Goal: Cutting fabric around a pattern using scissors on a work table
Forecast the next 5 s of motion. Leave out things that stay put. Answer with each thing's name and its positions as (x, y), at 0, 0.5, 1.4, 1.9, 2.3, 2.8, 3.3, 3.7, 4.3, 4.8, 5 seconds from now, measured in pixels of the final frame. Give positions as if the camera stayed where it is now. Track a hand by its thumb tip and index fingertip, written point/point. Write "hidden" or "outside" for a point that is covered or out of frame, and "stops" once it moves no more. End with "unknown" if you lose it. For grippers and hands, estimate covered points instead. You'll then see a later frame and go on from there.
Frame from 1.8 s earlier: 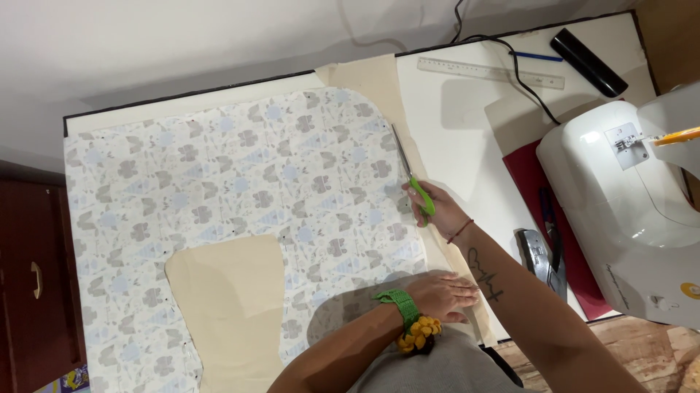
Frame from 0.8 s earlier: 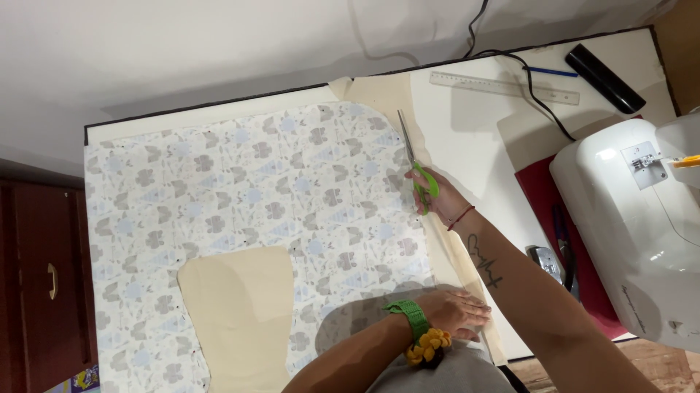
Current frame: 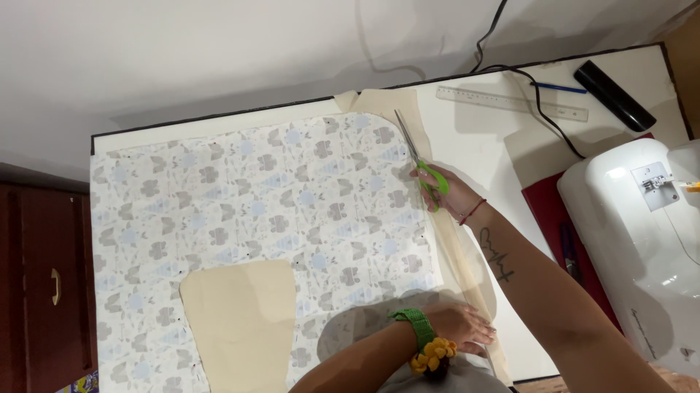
green-handled scissors: (421, 165) (420, 161) (418, 145) (424, 142) (427, 141) (417, 136) (422, 134) (409, 118) (408, 110) (394, 105) (394, 105)
cream fabric strip: (452, 235) (445, 234) (439, 232) (436, 213) (434, 210) (434, 209) (438, 203) (435, 197) (434, 191) stops
left hand: (483, 356)/(495, 343) (483, 356)/(495, 346) (486, 356)/(500, 352) (392, 124)/(399, 108) (388, 112)/(385, 104) (390, 97)/(382, 97) (390, 97)/(383, 97) stops
right hand: (421, 169)/(410, 177) (420, 171)/(412, 174) (419, 157)/(418, 161) (429, 155)/(421, 149) (434, 155)/(424, 147) (421, 148)/(412, 143) (429, 149)/(418, 141) (416, 129)/(404, 121) (419, 121)/(406, 116) (399, 114)/(389, 113) (403, 116)/(392, 114)

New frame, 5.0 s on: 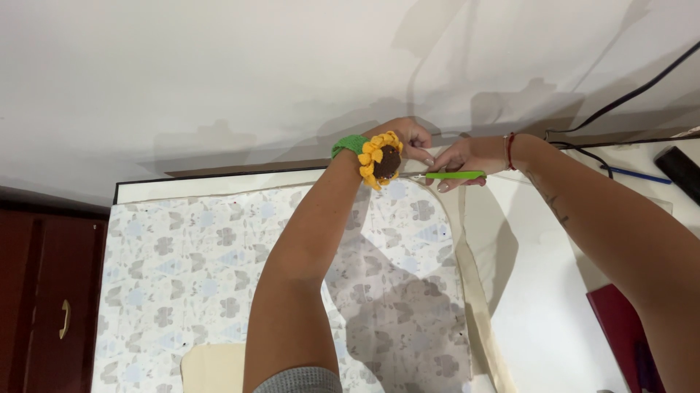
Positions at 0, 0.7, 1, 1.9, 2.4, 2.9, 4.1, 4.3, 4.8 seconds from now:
green-handled scissors: (432, 176) (560, 303) (556, 362) (540, 352) stops
cream fabric strip: (468, 267) (490, 281) (588, 387) outside outside outside outside outside hidden
left hand: (431, 162)/(423, 158) (448, 140)/(444, 142) (528, 198)/(556, 189) outside outside unknown
right hand: (443, 194)/(430, 186) (549, 340)/(565, 306) (555, 392)/(568, 359) outside outside outside outside outside outside

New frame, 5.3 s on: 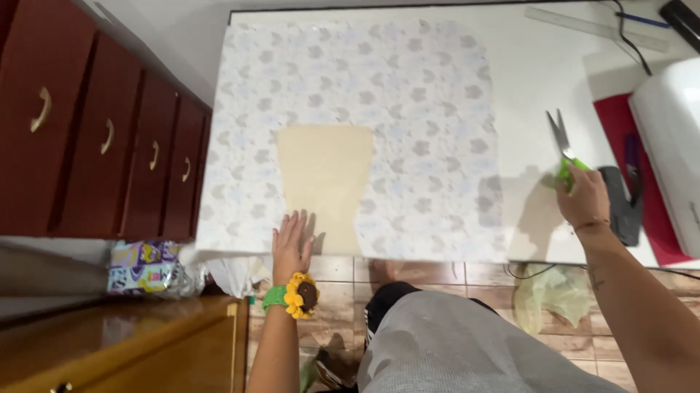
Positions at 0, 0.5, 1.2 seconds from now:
green-handled scissors: (567, 156) (568, 149) (485, 143)
left hand: (311, 239)/(305, 215) (270, 188)/(254, 165) (269, 170)/(256, 146)
right hand: (563, 183)/(568, 162) (567, 172)/(583, 153) (486, 158)/(492, 149)

